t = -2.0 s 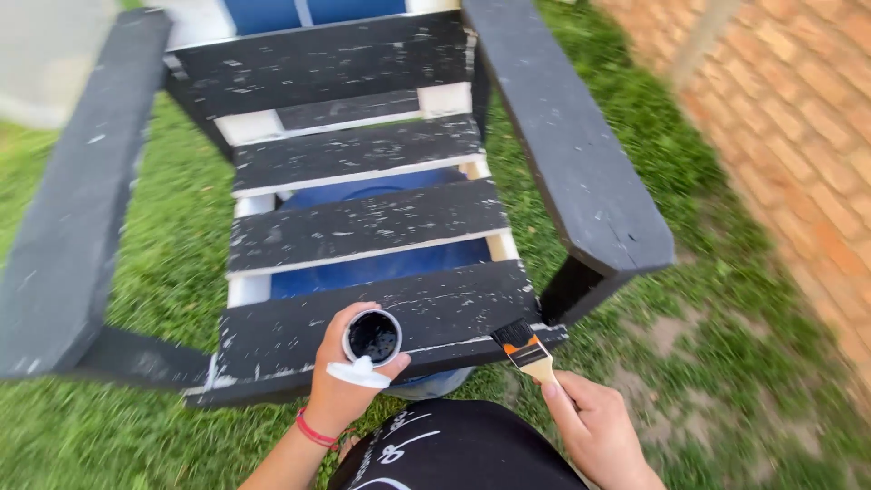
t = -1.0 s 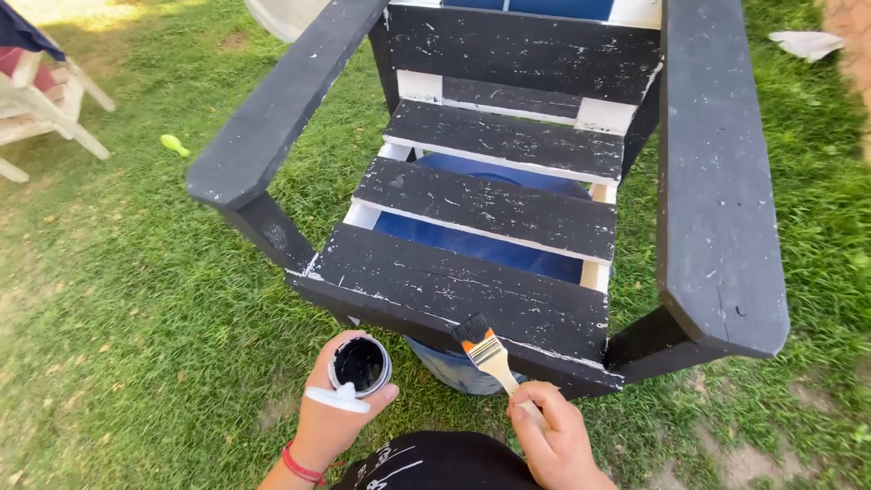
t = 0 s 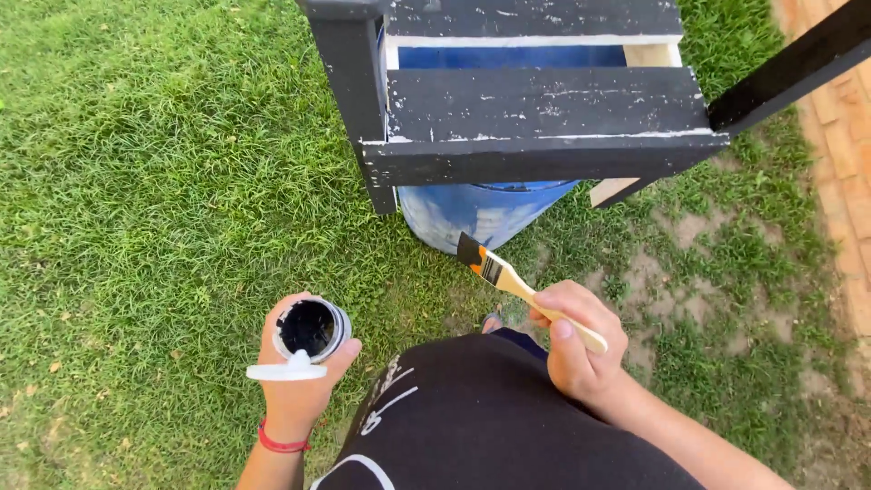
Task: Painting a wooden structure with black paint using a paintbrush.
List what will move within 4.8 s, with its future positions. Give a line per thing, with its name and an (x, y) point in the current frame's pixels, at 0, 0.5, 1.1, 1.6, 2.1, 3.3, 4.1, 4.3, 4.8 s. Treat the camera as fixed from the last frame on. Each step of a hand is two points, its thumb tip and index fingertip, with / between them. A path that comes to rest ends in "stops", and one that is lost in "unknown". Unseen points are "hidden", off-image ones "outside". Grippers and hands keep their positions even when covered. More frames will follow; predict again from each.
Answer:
paintbrush with wooden handle: (524, 290) (478, 266) (197, 238) (57, 152) outside outside outside outside outside
black paint jar with white flip lid: (310, 331) (255, 334) (15, 349) outside outside outside outside outside outside
left hand: (355, 344)/(309, 301) (298, 323)/(239, 305) (79, 332)/outside outside outside outside outside outside outside
right hand: (563, 324)/(539, 300) (498, 273)/(487, 266) (208, 245)/(208, 247) (60, 164)/(67, 158) (202, 3)/(208, 2) outside outside outside outside

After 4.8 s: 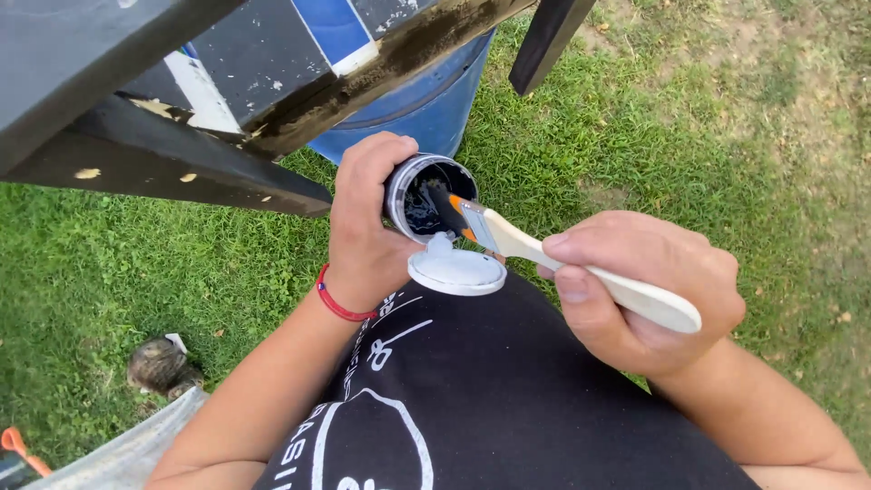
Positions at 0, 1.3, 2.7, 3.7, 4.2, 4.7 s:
paintbrush with wooden handle: (540, 253) (433, 221) (544, 35) (548, 28) (524, 26) (572, 33)
black paint jar with white flip lid: (429, 199) (390, 200) (330, 214) (343, 200) (338, 200) (333, 201)
left hand: (468, 218)/(411, 149) (408, 193)/(374, 150) (375, 233)/(325, 171) (393, 219)/(343, 156) (387, 218)/(337, 157) (384, 219)/(330, 160)
right hand: (571, 263)/(562, 244) (426, 248)/(453, 207) (538, 71)/(549, 43) (541, 58)/(549, 31) (526, 57)/(536, 26) (588, 60)/(585, 41)

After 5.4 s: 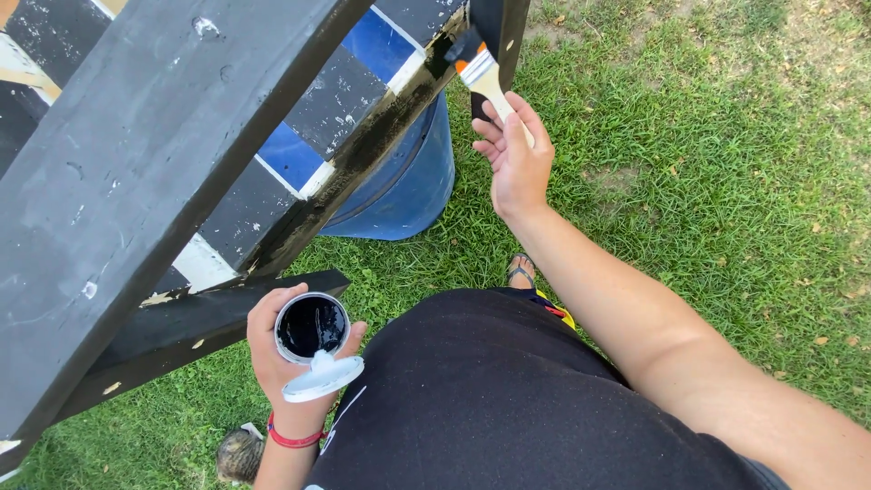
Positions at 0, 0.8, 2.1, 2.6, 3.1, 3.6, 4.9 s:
paintbrush with wooden handle: (495, 94) (467, 97) (466, 72) (474, 88) (469, 84) (454, 84) (477, 92)
left hand: (363, 326)/(300, 292) (364, 325)/(301, 292) (367, 326)/(304, 292) (366, 327)/(302, 293) (363, 327)/(296, 295) (361, 326)/(297, 295) (349, 327)/(282, 302)
right hand: (509, 115)/(506, 95) (472, 128)/(474, 99) (477, 96)/(474, 62) (493, 101)/(487, 85) (490, 98)/(479, 80) (480, 98)/(468, 81) (503, 98)/(488, 83)

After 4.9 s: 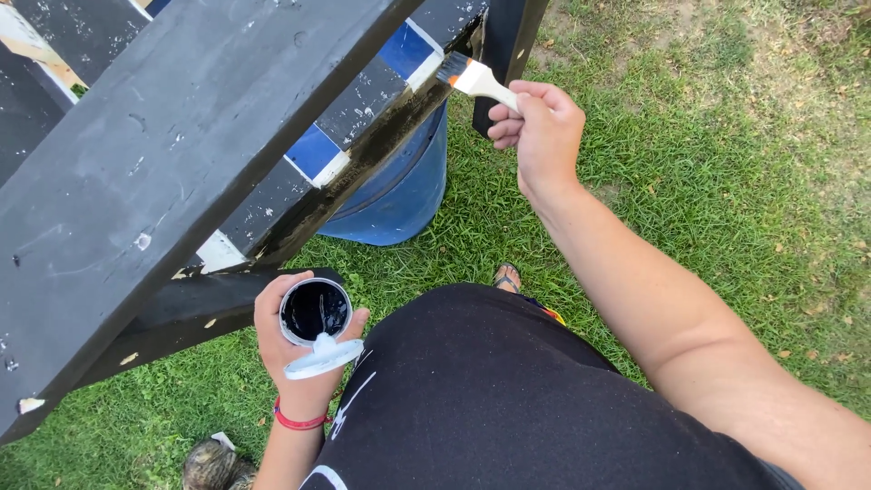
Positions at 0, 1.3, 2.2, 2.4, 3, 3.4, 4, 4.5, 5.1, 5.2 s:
paintbrush with wooden handle: (495, 91) (486, 95) (495, 82) (485, 93) (494, 86) (481, 78) (486, 53) (488, 130) (592, 348) (566, 358)
black paint jar with white flip lid: (316, 312) (312, 313) (313, 317) (312, 317) (308, 318) (319, 314) (337, 310) (346, 311) (396, 282) (399, 283)
left hand: (364, 310)/(301, 281) (362, 312)/(299, 283) (362, 316)/(300, 287) (361, 316)/(296, 285) (358, 318)/(298, 288) (367, 316)/(311, 283) (382, 312)/(325, 281) (389, 313)/(334, 282) (421, 283)/(378, 245) (422, 281)/(381, 245)
right hand: (520, 98)/(505, 84) (507, 104)/(494, 92) (506, 95)/(495, 77) (500, 107)/(493, 88) (499, 113)/(497, 89) (483, 113)/(485, 74) (492, 85)/(490, 59) (496, 151)/(492, 129) (707, 451)/(678, 368) (665, 434)/(642, 367)

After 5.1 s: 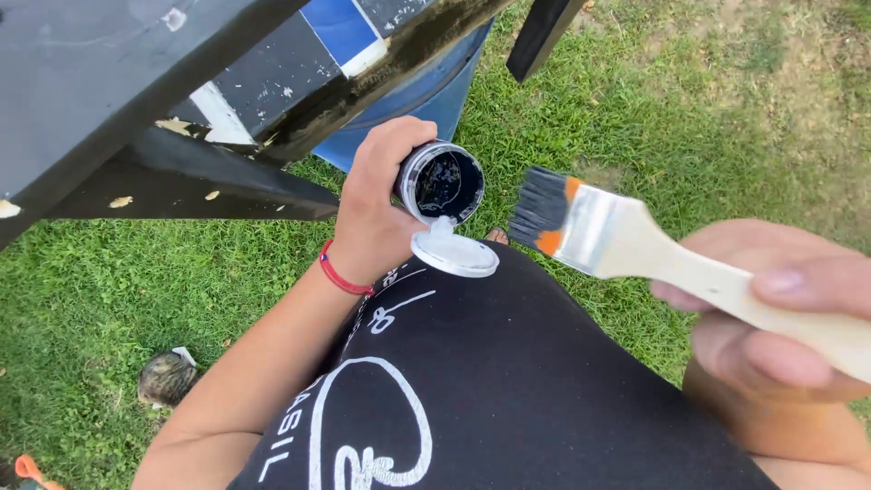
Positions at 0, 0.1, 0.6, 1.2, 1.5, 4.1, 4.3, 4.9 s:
paintbrush with wooden handle: (674, 265) (650, 269) (556, 227) (496, 202) (483, 203) (545, 6) (560, 35) (540, 34)
black paint jar with white flip lid: (440, 184) (442, 186) (438, 188) (434, 191) (439, 189) hidden (321, 275) (332, 275)
left hand: (463, 193)/(432, 134) (465, 190)/(434, 134) (481, 218)/(434, 138) (477, 226)/(431, 142) (478, 226)/(431, 142) unknown
right hand: (802, 373)/(778, 291) (769, 348)/(743, 283) (614, 251)/(598, 228) (517, 228)/(524, 191) (499, 241)/(513, 195) (542, 37)/(544, 12) (552, 72)/(559, 44) (543, 63)/(541, 39)

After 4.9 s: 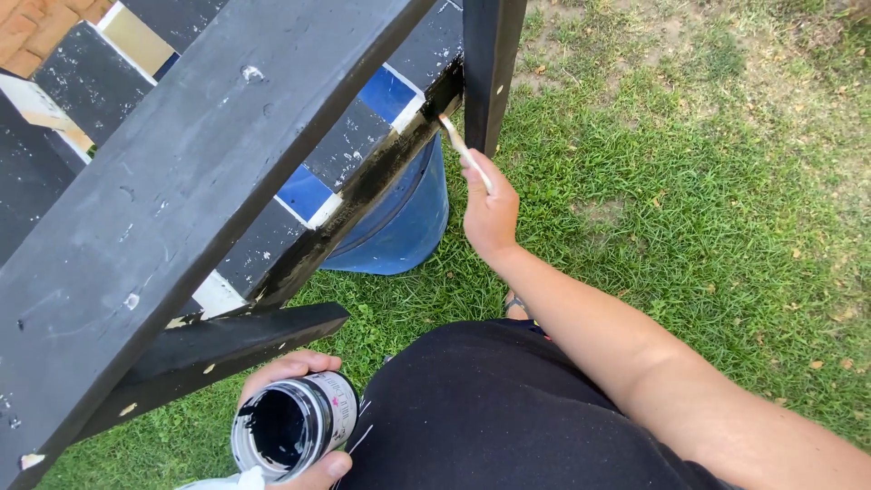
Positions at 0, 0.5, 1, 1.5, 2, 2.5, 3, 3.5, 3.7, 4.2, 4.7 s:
paintbrush with wooden handle: (461, 147) (470, 156) (471, 155) (482, 148) (454, 154) (445, 157) (478, 139) (450, 136) (463, 131) (458, 164) (482, 156)
black paint jar with white flip lid: (294, 423) (302, 414) (309, 406) (304, 406) (307, 409) (305, 410) (297, 415) (294, 410) (294, 411) (291, 409) (298, 404)
left hand: (344, 449)/(302, 370) (348, 440)/(308, 363) (358, 433)/(319, 356) (355, 430)/(314, 358) (356, 431)/(315, 359) (356, 433)/(313, 362) (350, 437)/(306, 368) (346, 433)/(301, 365) (345, 431)/(300, 364) (342, 429)/(298, 362) (348, 424)/(307, 358)
right hand: (469, 169)/(465, 149) (482, 182)/(477, 157) (485, 179)/(478, 157) (497, 164)/(490, 144) (467, 168)/(460, 148) (467, 171)/(453, 156) (490, 158)/(477, 154) (471, 149)/(460, 157) (486, 144)/(470, 147) (474, 182)/(463, 175) (494, 173)/(486, 167)

